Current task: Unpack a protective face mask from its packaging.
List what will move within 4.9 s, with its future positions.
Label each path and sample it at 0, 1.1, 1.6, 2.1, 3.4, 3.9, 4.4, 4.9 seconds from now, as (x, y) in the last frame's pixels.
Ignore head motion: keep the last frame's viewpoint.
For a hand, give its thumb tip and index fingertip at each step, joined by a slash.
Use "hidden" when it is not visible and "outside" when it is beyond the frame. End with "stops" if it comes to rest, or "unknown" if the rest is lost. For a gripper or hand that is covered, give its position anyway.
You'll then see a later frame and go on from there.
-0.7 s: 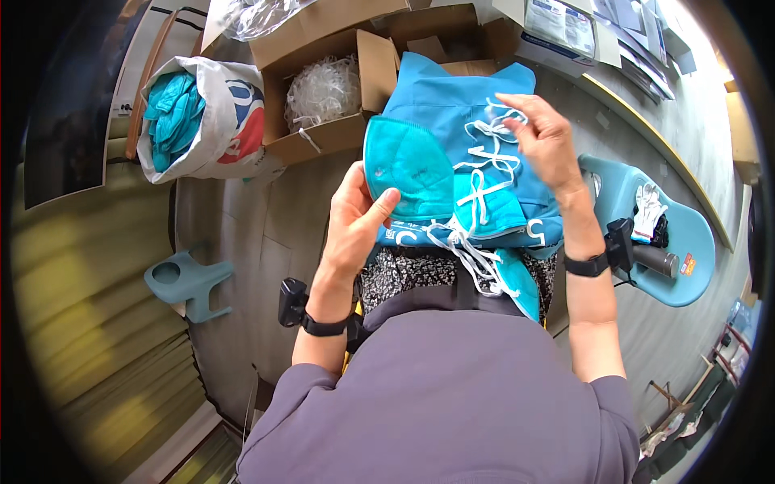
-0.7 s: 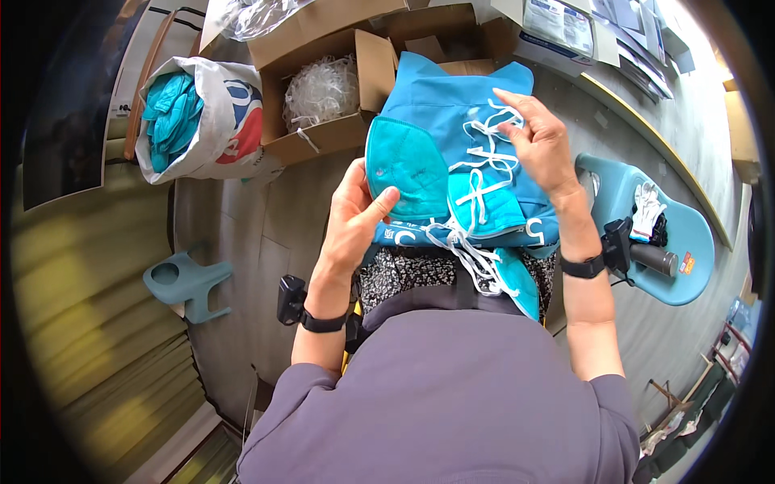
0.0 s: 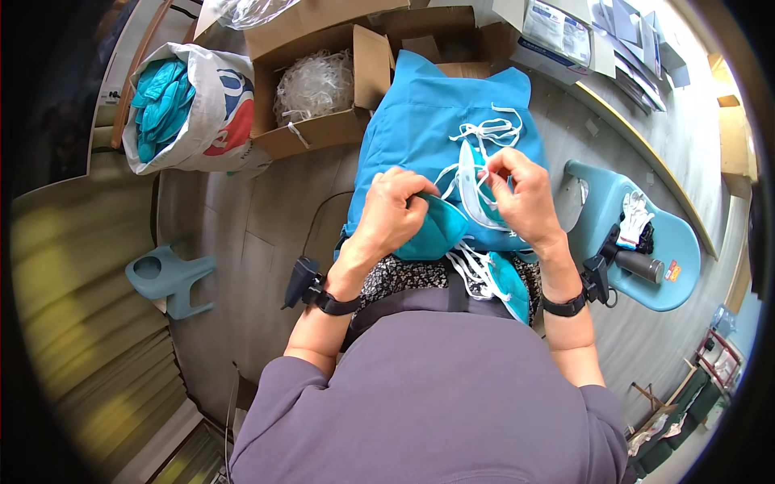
teal folded face mask: (476, 188) (402, 125) (416, 133) (463, 140) (382, 146) (428, 191) (435, 165) (435, 165)
teal folded face mask: (509, 286) (509, 286) (509, 286) (509, 286) (509, 286) (516, 298) (491, 190) (497, 176)
left hand: (414, 199)/(428, 193) (429, 160)/(425, 143) (437, 175)/(432, 155) (424, 189)/(433, 178) (373, 162)/(374, 158) (398, 194)/(398, 167) (467, 193)/(463, 186) (476, 205)/(464, 213)
right hand: (488, 177)/(492, 175) (445, 164)/(454, 144) (469, 149)/(468, 149) (474, 140)/(472, 130) (500, 131)/(502, 127) (490, 257)/(501, 250) (510, 183)/(510, 178) (545, 119)/(548, 121)

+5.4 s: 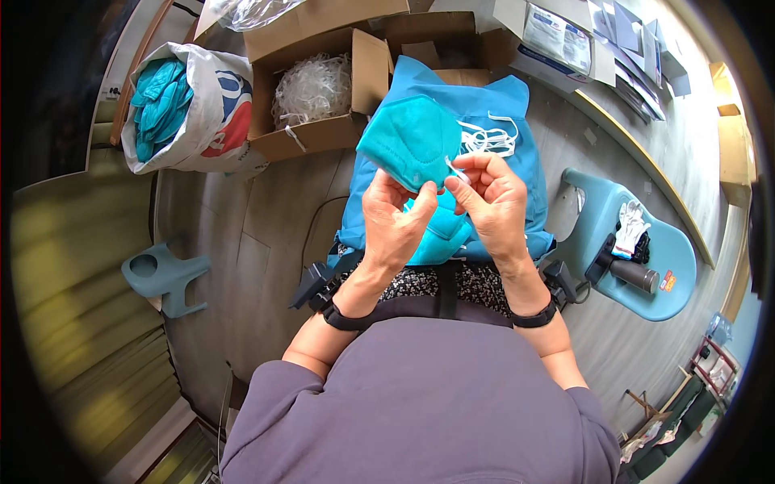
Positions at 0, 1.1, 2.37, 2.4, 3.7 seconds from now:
teal folded face mask: (412, 139) (406, 171) (453, 202) (450, 197) (424, 219)
bunch of white elastic straps: (488, 139) (488, 139) (488, 139) (488, 139) (391, 82)
left hand: (429, 179)/(425, 165) (410, 201)/(405, 176) (416, 175)/(415, 181) (407, 174)/(408, 179) (449, 257)/(453, 217)
right hand: (454, 178)/(459, 167) (577, 133)/(573, 137) (450, 204)/(441, 207) (455, 206)/(447, 211) (412, 96)/(403, 72)

